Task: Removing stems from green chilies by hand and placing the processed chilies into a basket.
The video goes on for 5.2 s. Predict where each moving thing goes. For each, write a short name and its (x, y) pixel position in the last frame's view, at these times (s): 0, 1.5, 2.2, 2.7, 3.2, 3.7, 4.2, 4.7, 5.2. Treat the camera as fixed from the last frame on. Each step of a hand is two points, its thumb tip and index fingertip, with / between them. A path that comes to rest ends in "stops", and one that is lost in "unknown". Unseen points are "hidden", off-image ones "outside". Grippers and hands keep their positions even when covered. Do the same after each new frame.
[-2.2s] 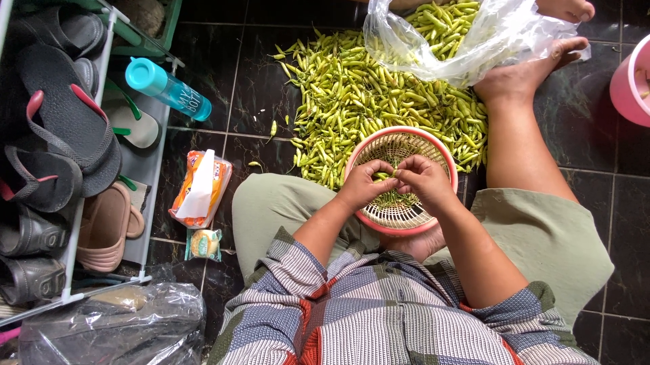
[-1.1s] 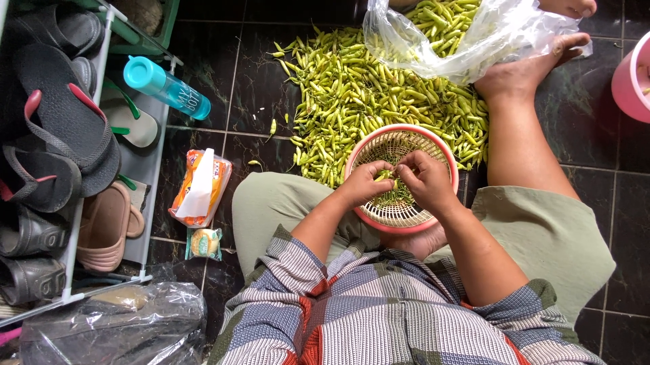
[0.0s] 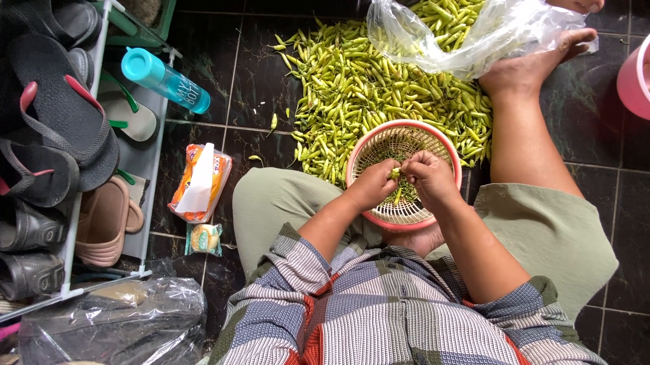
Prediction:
small bunch of green chilies: (394, 173) (364, 163) (383, 169) (367, 160) (362, 158) (378, 161) hidden hidden hidden
left hand: (396, 183)/(400, 170) (366, 151)/(369, 144) (398, 175)/(393, 170) (371, 153)/(377, 139) (355, 135)/(374, 136) (374, 141)/(387, 145) outside (347, 120)/(331, 102) (319, 105)/(317, 98)
right hand: (404, 170)/(411, 161) (397, 174)/(394, 162) (399, 166)/(401, 162) (400, 187)/(404, 191) (401, 177)/(405, 173) (421, 143)/(419, 138) (440, 136)/(436, 134) (408, 152)/(405, 149) (407, 155)/(404, 152)

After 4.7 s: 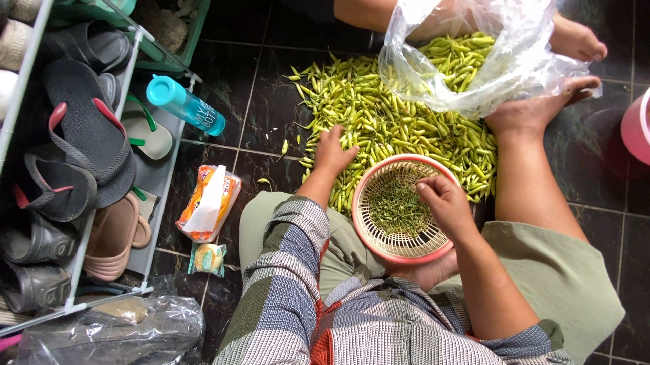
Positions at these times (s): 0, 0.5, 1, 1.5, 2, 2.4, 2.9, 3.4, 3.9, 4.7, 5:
small bunch of green chilies: hidden (326, 142) (391, 191) (392, 189) (391, 189) (396, 190) (405, 195) (388, 192) (386, 192) (409, 66) hidden
left hand: (359, 149)/(344, 131) (333, 136)/(332, 128) (380, 192)/(384, 184) (395, 187)/(402, 178) (399, 191)/(401, 178) (398, 196)/(402, 182) (396, 191)/(403, 184) (400, 191)/(397, 190) (390, 183)/(387, 186) (400, 51)/(409, 48) (430, 82)/(430, 72)
right hand: (419, 187)/(416, 183) (418, 190)/(415, 186) (397, 201)/(399, 183) (405, 192)/(408, 183) (400, 205)/(402, 209) (400, 193)/(405, 189) (413, 192)/(415, 188) (399, 208)/(407, 198) (399, 213)/(399, 215) (403, 217)/(404, 213) (396, 221)/(396, 217)

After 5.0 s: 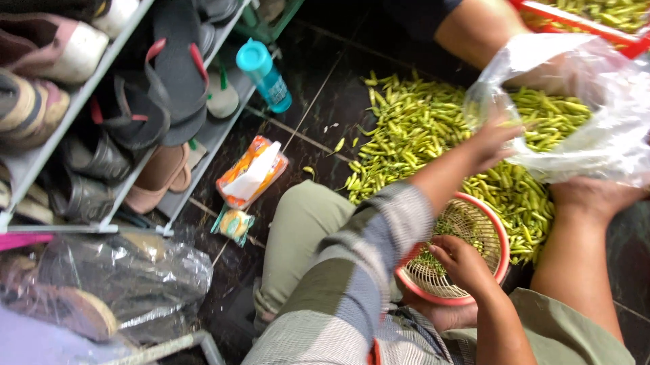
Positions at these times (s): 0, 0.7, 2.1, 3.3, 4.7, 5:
pale green chili: (339, 146) (341, 137) (353, 140) (463, 210) hidden hidden
thin yellow-green chili: hidden hidden hidden hidden (451, 106) (470, 204)
left hand: (522, 130)/(517, 119) (338, 147)/(331, 136) (356, 133)/(359, 135) (469, 225)/(465, 224) (449, 107)/(453, 106) (473, 207)/(470, 204)
right hand: (433, 251)/(433, 247) (420, 243)/(423, 236) (433, 137)/(439, 132) (475, 233)/(471, 234) (473, 231)/(469, 223) (472, 228)/(471, 220)

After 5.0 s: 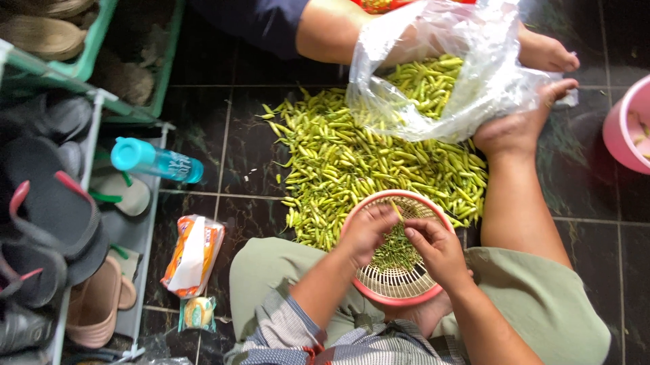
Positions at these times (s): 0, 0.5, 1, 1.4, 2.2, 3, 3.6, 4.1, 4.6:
thin yellow-green chili: (396, 211) (386, 233) hidden hidden hidden hidden hidden hidden hidden
small bunch of green chilies: hidden hidden (318, 178) (336, 191) (382, 232) (359, 227) (378, 232) (329, 209) hidden
left hand: (398, 215)/(396, 211) (398, 232)/(397, 229) (328, 182)/(322, 179) (340, 194)/(337, 192) (371, 229)/(372, 226) (371, 221)/(370, 220) (383, 231)/(384, 230) (322, 195)/(327, 198) (314, 198)/(309, 199)
right hand: (407, 233)/(404, 224) (402, 235)/(405, 238) (390, 244)/(392, 237) (392, 240)/(391, 232) (392, 238)/(391, 233) (376, 248)/(372, 246) (386, 243)/(389, 256) (397, 234)/(400, 239) (389, 243)/(393, 240)

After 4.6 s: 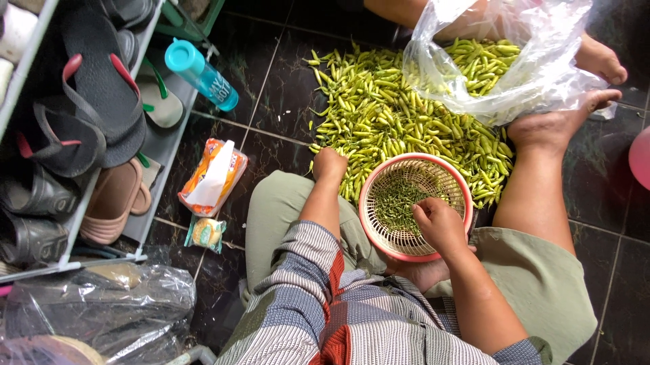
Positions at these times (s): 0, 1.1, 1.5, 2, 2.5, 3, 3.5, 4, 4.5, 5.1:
small bunch of green chilies: hidden (355, 140) (365, 143) (385, 156) (412, 173) (418, 159) (392, 71) hidden hidden hidden
small bunch of green chilies: hidden hidden hidden hidden hidden hidden hidden hidden (372, 163) (399, 209)
left hand: (344, 160)/(339, 160) (367, 141)/(363, 135) (367, 147)/(365, 140) (361, 146)/(354, 145) (416, 181)/(415, 179) (420, 150)/(420, 147) (401, 77)/(388, 69) (343, 149)/(342, 147) (376, 164)/(379, 157) (405, 205)/(406, 198)
right hand: (416, 211)/(418, 210) (408, 208)/(404, 202) (404, 216)/(405, 205) (408, 212)/(407, 204) (418, 194)/(412, 191) (415, 203)/(410, 205) (419, 204)/(415, 199) (405, 209)/(405, 204) (411, 199)/(406, 190) (419, 191)/(420, 192)

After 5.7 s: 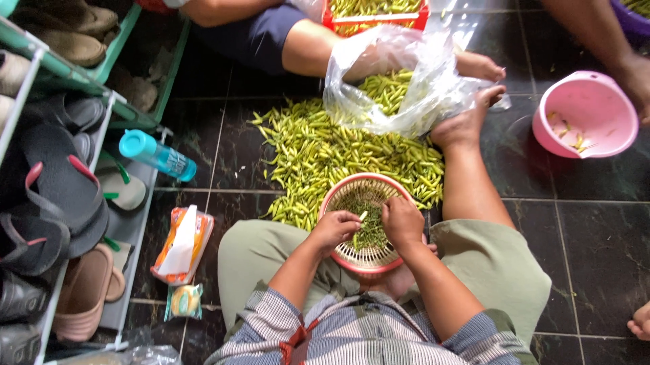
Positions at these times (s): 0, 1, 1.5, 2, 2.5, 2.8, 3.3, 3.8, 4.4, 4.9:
small bunch of green chilies: (362, 217) (357, 213) (363, 220) (350, 215) (324, 204) (309, 198) (284, 187) (346, 219) (340, 214) (351, 225)
left hand: (360, 226)/(361, 221) (351, 207)/(356, 216) (368, 230)/(364, 217) (361, 219)/(360, 213) (284, 198)/(276, 196) (292, 208)/(287, 208) (296, 182)/(294, 178) (362, 229)/(353, 219) (330, 198)/(342, 194) (351, 212)/(359, 209)
right hand: (384, 207)/(389, 207) (362, 226)/(361, 220) (368, 214)/(370, 214) (375, 212)/(373, 209) (372, 215)/(371, 212) (370, 215)/(369, 212) (367, 216)/(365, 211) (360, 222)/(360, 224) (368, 217)/(374, 216) (354, 232)/(357, 229)

